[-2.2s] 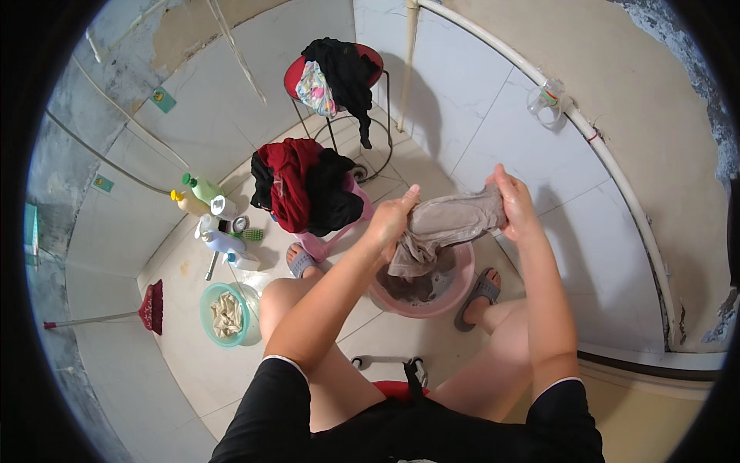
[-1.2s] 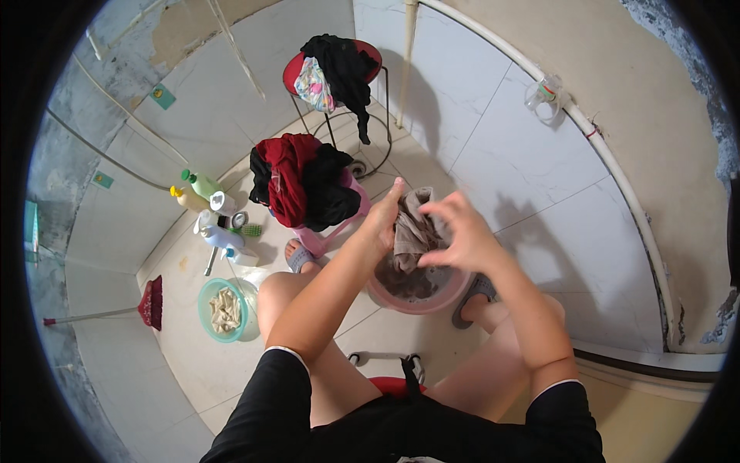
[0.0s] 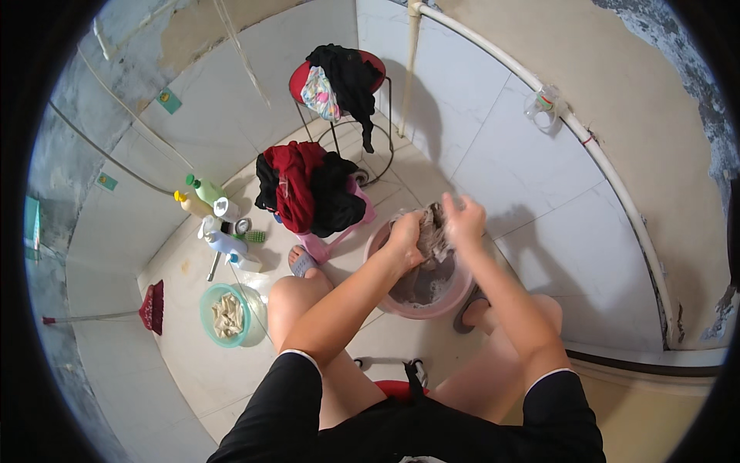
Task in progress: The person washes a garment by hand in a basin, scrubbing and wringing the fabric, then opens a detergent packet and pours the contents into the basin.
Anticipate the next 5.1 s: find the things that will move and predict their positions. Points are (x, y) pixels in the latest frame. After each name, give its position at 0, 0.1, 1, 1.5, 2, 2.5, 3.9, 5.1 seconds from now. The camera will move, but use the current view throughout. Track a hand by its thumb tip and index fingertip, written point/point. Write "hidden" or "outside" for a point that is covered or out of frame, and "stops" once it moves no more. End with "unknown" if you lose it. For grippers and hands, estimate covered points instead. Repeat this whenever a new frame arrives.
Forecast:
gray-brown garment: (431, 234) (432, 231) (437, 237) (422, 236) (429, 242) (432, 240) (416, 245) (441, 237)
right hand: (440, 205)/(450, 216) (449, 200)/(454, 200) (450, 212)/(448, 210) (418, 209)/(428, 225) (435, 219)/(441, 221) (396, 259)/(406, 257) (389, 270)/(404, 261) (448, 209)/(450, 201)

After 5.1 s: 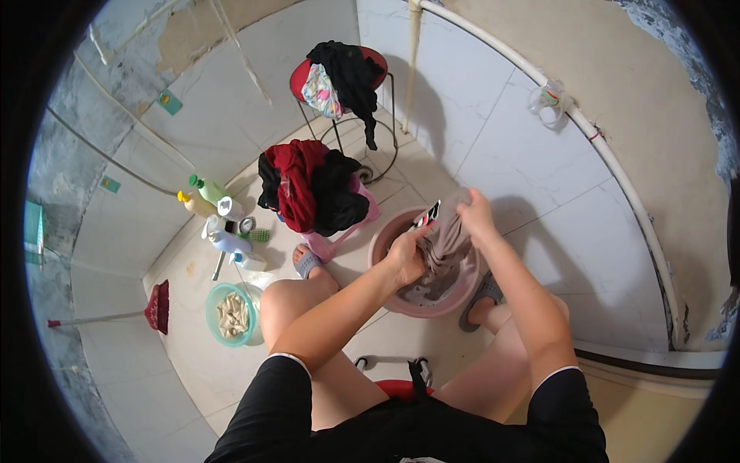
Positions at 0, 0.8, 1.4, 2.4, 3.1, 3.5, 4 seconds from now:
gray-brown garment: (444, 236) (435, 237) (430, 234) (425, 229) (436, 234) (435, 236) (424, 231)
left hand: (422, 221)/(435, 223) (425, 209)/(440, 213) (417, 207)/(441, 216) (416, 199)/(435, 203) (416, 212)/(434, 224) (425, 199)/(444, 198) (410, 197)/(436, 212)
right hand: (451, 207)/(452, 199) (439, 208)/(441, 214) (439, 213)/(442, 195) (434, 197)/(437, 206) (398, 246)/(410, 251) (447, 191)/(439, 199) (392, 242)/(412, 239)

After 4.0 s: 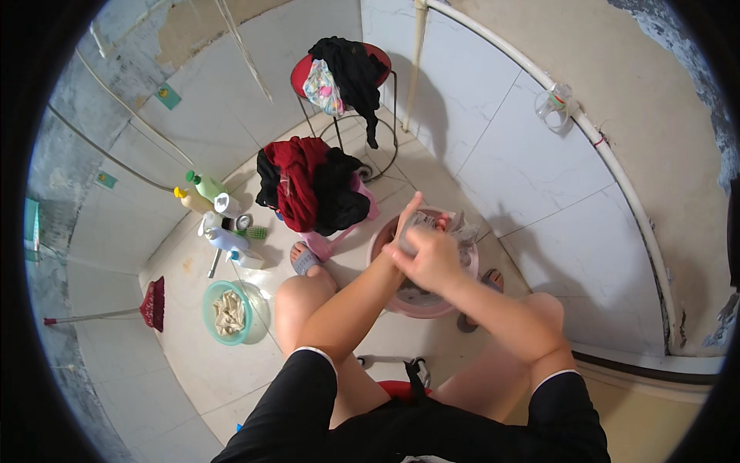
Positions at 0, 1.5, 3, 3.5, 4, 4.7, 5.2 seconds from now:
gray-brown garment: (430, 231) (448, 236) (442, 248) (447, 226) (450, 221) (460, 213) (455, 214)
left hand: (417, 197)/(442, 212) (440, 201)/(462, 209) (437, 212)/(452, 215) (442, 202)/(451, 206) (411, 185)/(392, 189) (443, 191)/(441, 188) (435, 176)/(441, 184)
right hand: (399, 242)/(419, 239) (462, 188)/(455, 205) (434, 201)/(444, 213) (489, 169)/(487, 189) (493, 216)/(494, 202) (511, 172)/(496, 172) (497, 176)/(480, 165)

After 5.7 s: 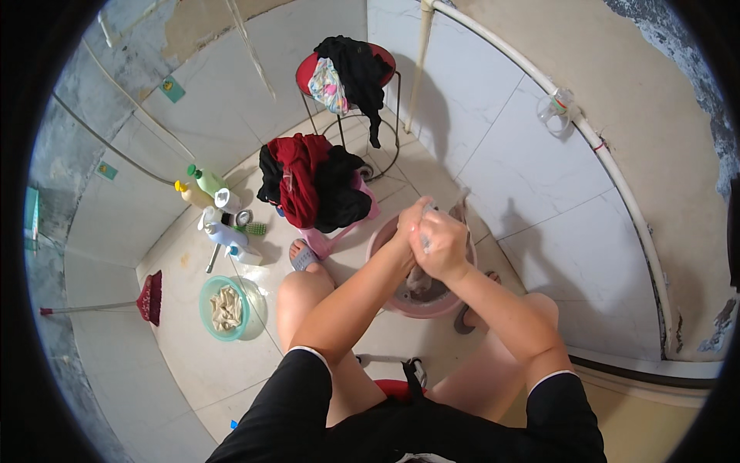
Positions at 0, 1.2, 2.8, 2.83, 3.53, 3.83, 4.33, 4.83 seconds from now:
gray-brown garment: (425, 249) (427, 247) (446, 219) (446, 219) (447, 254) (441, 248) (432, 220) (431, 238)
left hand: (428, 197)/(438, 205) (430, 184)/(440, 204) (396, 184)/(409, 190) (395, 183)/(409, 189) (444, 220)/(464, 228) (439, 210)/(460, 214) (406, 178)/(430, 180) (437, 211)/(453, 215)
right hand: (418, 218)/(427, 225) (451, 184)/(450, 199) (504, 209)/(502, 210) (505, 208)/(502, 210) (439, 214)/(446, 225) (449, 207)/(450, 222) (450, 242)/(447, 231) (426, 233)/(439, 224)

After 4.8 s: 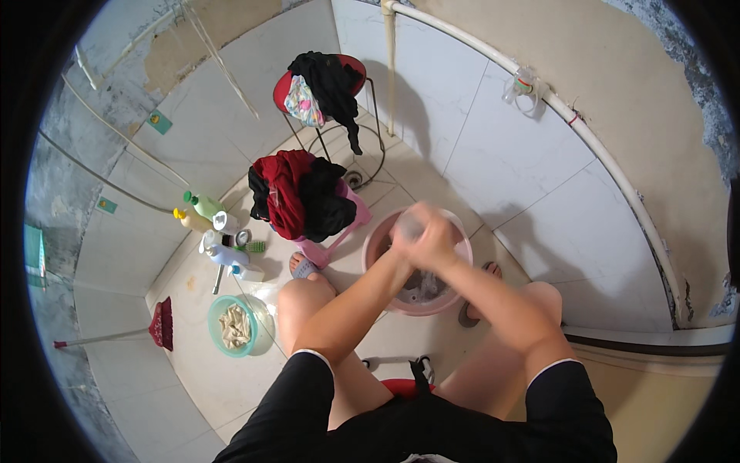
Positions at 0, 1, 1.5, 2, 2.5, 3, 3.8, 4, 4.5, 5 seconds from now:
gray-brown garment: (414, 236) (424, 216) (403, 244) (427, 218) (403, 232) (401, 246) (417, 228) (420, 236) (433, 214) (405, 246)
left hand: (418, 209)/(434, 211) (414, 198)/(431, 205) (412, 207)/(423, 206) (415, 205)/(429, 209) (393, 203)/(407, 206) (411, 214)/(431, 216) (396, 197)/(408, 201) (393, 188)/(403, 194) (407, 213)/(419, 213) (403, 216)/(420, 215)
right hand: (406, 232)/(417, 222) (409, 219)/(411, 208) (396, 230)/(412, 217) (418, 206)/(430, 199) (412, 257)/(414, 213) (378, 278)/(379, 261) (431, 203)/(428, 198) (439, 206)/(422, 216) (443, 194)/(443, 187) (404, 226)/(413, 237)

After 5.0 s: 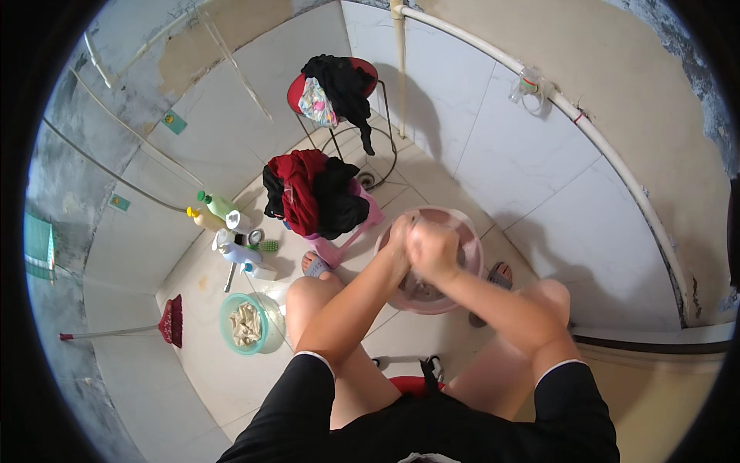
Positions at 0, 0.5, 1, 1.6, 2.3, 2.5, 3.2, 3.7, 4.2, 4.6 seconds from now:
gray-brown garment: (419, 243) (423, 256) (427, 257) (421, 259) (423, 262) (424, 263) (426, 264) (426, 253) (426, 258) (429, 260)
left hand: (418, 214)/(434, 214) (411, 218)/(420, 220) (402, 252)/(403, 256) (419, 267)/(425, 273) (413, 278)/(411, 284) (417, 271)/(419, 276) (412, 277)/(413, 280) (410, 259)/(418, 259) (411, 269)/(409, 273) (413, 274)/(415, 277)
right hand: (418, 221)/(427, 233) (431, 285)/(423, 267) (454, 262)/(456, 244) (429, 264)/(434, 257) (437, 287)/(433, 271) (433, 275)/(439, 269) (427, 281)/(430, 270) (400, 267)/(410, 263) (431, 264)/(438, 260) (421, 276)/(428, 275)

